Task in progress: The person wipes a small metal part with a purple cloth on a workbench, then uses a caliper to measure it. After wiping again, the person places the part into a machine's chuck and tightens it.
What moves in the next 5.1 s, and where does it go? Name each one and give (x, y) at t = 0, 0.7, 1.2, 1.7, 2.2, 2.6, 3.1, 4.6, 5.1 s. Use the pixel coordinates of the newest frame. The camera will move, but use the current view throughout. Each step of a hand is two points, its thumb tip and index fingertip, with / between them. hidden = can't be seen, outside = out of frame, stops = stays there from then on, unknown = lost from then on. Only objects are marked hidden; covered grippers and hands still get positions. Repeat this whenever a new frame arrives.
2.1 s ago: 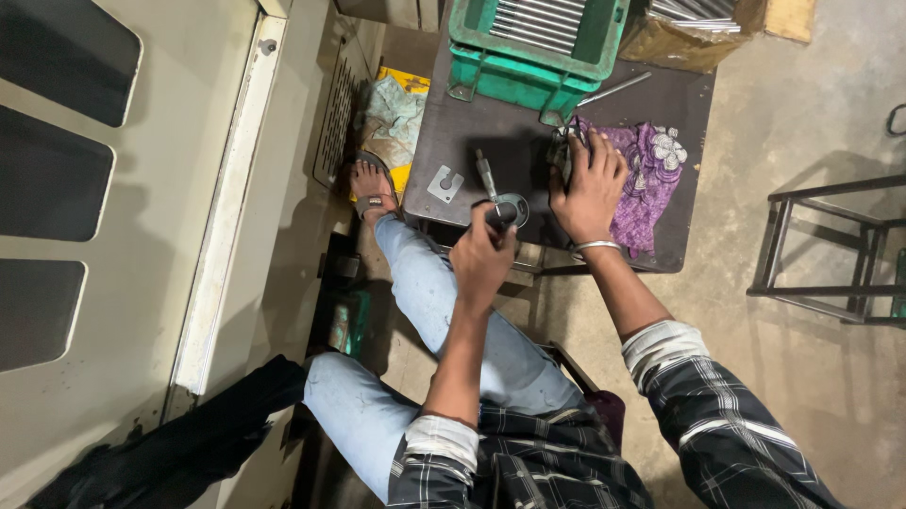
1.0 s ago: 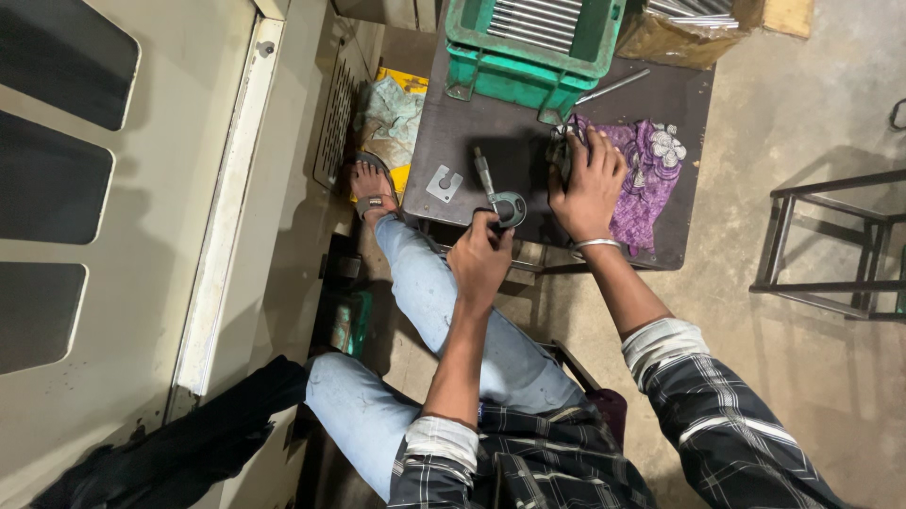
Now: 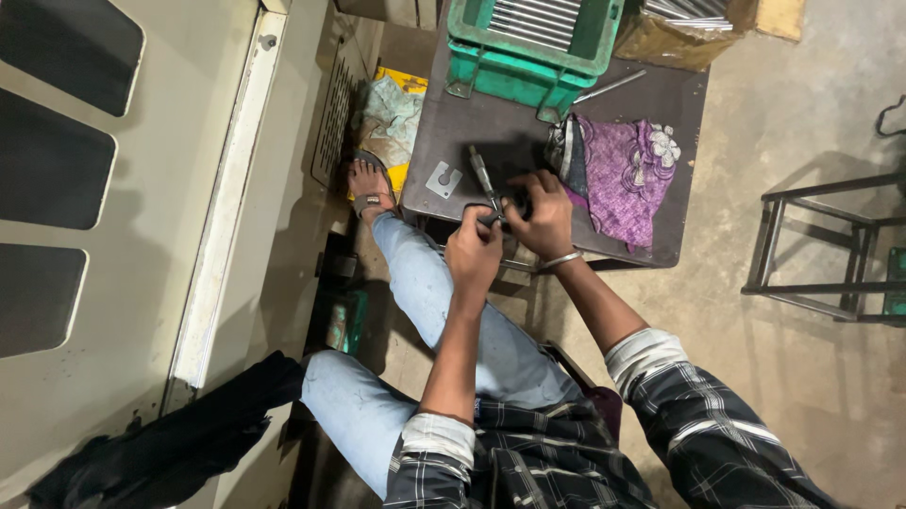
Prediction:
right hand: (508, 200)/(514, 183) (498, 204)/(513, 176) (508, 210)/(512, 175) (495, 229)/(500, 185) stops

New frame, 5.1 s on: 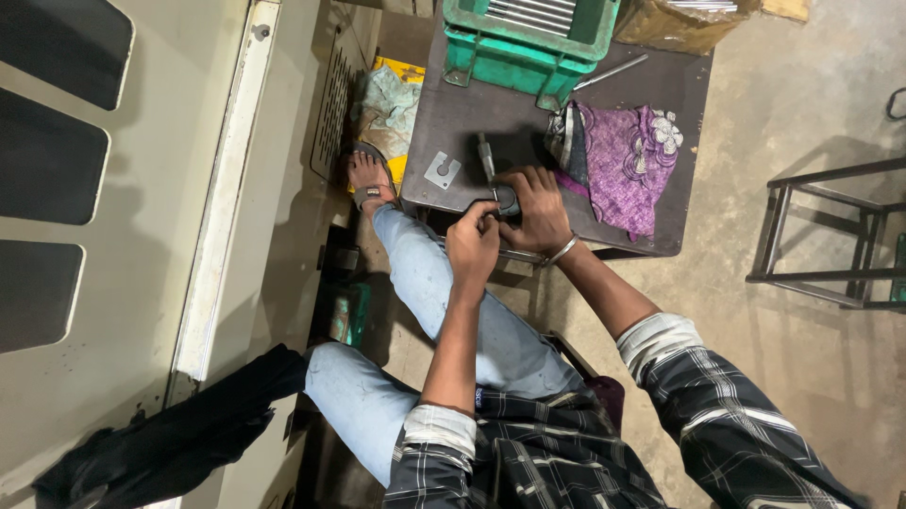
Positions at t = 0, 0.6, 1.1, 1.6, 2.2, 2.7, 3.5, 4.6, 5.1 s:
left hand: (492, 216)/(495, 203) (496, 228)/(493, 209) (505, 219)/(495, 209) (507, 218)/(495, 208) (508, 218)/(497, 207) (508, 216)/(497, 207) (507, 216)/(496, 207) (503, 221)/(500, 203) (512, 215)/(500, 205)
right hand: (491, 219)/(502, 178) (488, 166)/(503, 156) (480, 164)/(504, 160) (482, 167)/(505, 162) (482, 157)/(504, 160) (484, 150)/(503, 158) (482, 156)/(505, 162) (488, 161)/(505, 157) (489, 164)/(506, 159)

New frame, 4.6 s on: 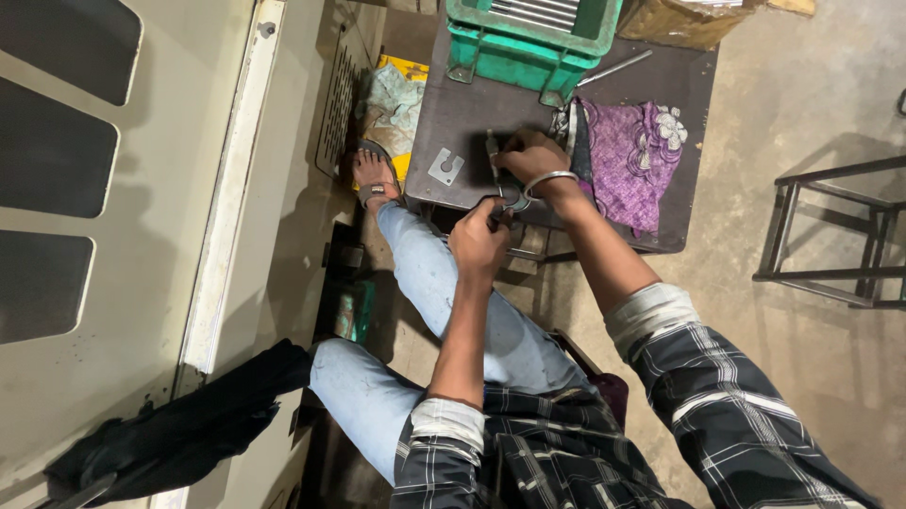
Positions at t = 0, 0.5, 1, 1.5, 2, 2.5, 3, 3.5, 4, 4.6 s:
right hand: (490, 156)/(507, 152) (490, 160)/(508, 154) (489, 162)/(499, 154) (476, 165)/(504, 147) (476, 168)/(505, 145) (478, 169)/(503, 148) (481, 166)/(502, 151) (477, 164)/(503, 148) (476, 172)/(503, 155) (487, 165)/(498, 156)

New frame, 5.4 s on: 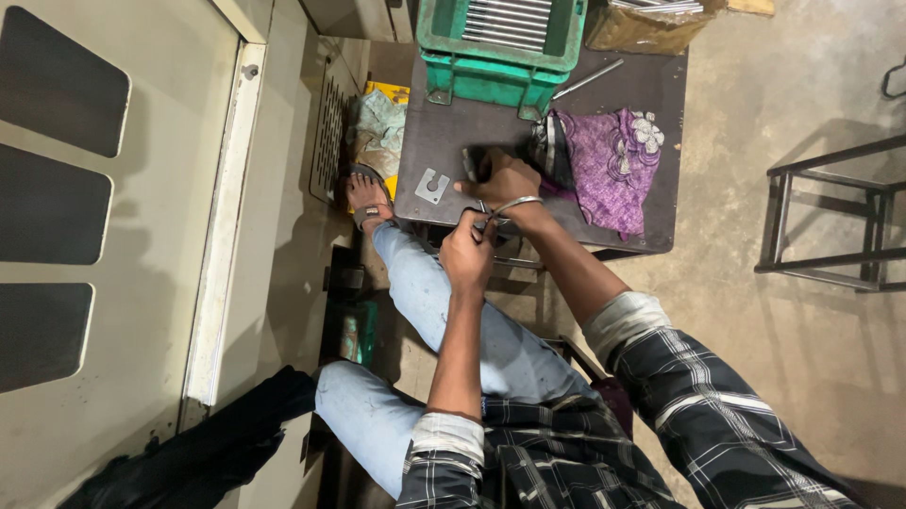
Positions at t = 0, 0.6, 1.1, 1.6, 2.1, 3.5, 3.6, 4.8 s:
machined steel rod: (480, 226) (478, 227) (479, 230) (464, 225) (461, 225) hidden hidden outside
steel rod blank: hidden hidden hidden hidden hidden hidden (596, 126) outside
left hand: (495, 224)/(485, 220) (495, 221)/(482, 221) (491, 222)/(483, 219) (471, 217)/(466, 218) (468, 219)/(465, 214) (374, 364)/(372, 349) (378, 367)/(378, 350) outside
right hand: (455, 189)/(486, 169) (461, 188)/(484, 174) (458, 191)/(484, 177) (458, 189)/(483, 176) (642, 54)/(652, 50) (556, 57)/(544, 22) (533, 100)/(516, 71) outside

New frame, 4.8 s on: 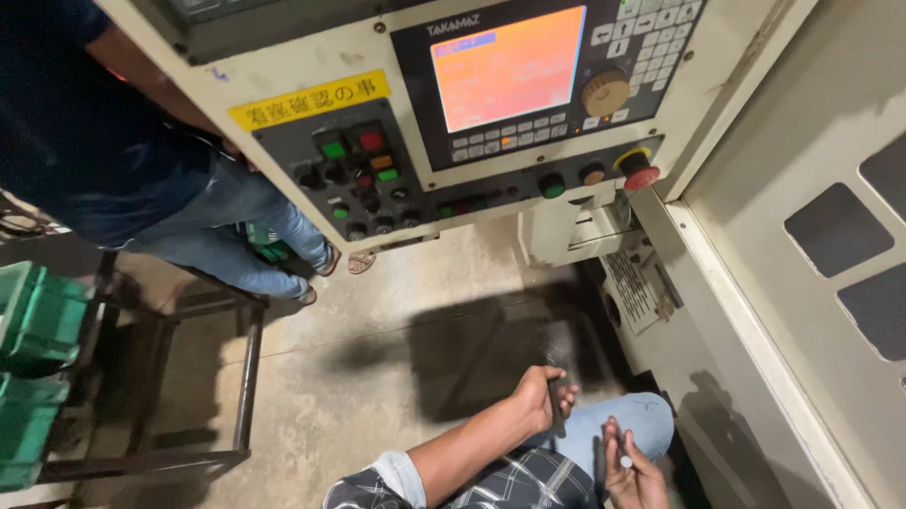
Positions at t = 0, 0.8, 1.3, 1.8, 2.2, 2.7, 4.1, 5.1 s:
machined steel rod: (555, 403) (610, 465) (606, 435) outside outside outside (764, 339) (747, 348)
steel rod blank: (613, 450) (634, 500) (660, 478) outside outside hidden outside outside
sliding machine door with warning stickers: (835, 240) (835, 240) (835, 240) (835, 240) outside outside outside outside
left hand: (563, 368)/(568, 373) (634, 425)/(636, 433) (632, 408)/(634, 415) outside outside outside (842, 387)/(852, 369) (824, 394)/(819, 381)
right hand: (626, 424)/(608, 408) (650, 462)/(631, 444) (638, 438)/(633, 422) unknown

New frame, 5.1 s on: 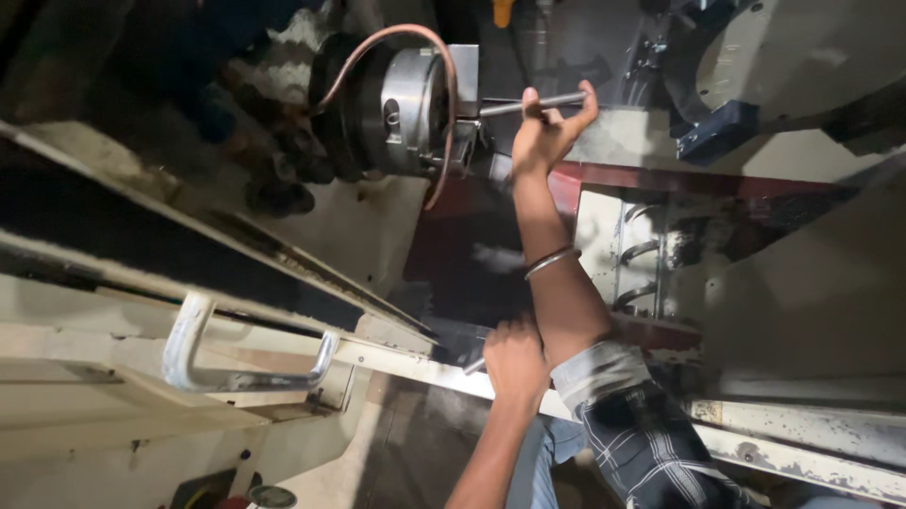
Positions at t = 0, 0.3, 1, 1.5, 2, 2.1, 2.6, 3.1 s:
machined steel rod: (480, 363) (481, 363) (479, 364) (477, 366) (600, 431) (676, 486) outside outside
steel rod blank: (535, 103) (528, 100) (479, 121) (485, 129) (485, 129) (485, 129) hidden hidden
machined steel rod: hidden hidden hidden (559, 218) outside outside outside outside
left hand: (543, 333)/(532, 327) (545, 336)/(533, 328) (550, 331)/(538, 335) (539, 328)/(531, 324) (668, 462)/(624, 407) outside/(722, 475) outside outside
right hand: (524, 76)/(591, 56) (516, 82)/(585, 60) (493, 133)/(518, 95) (624, 122)/(596, 128) outside/(713, 504) outside outside outside

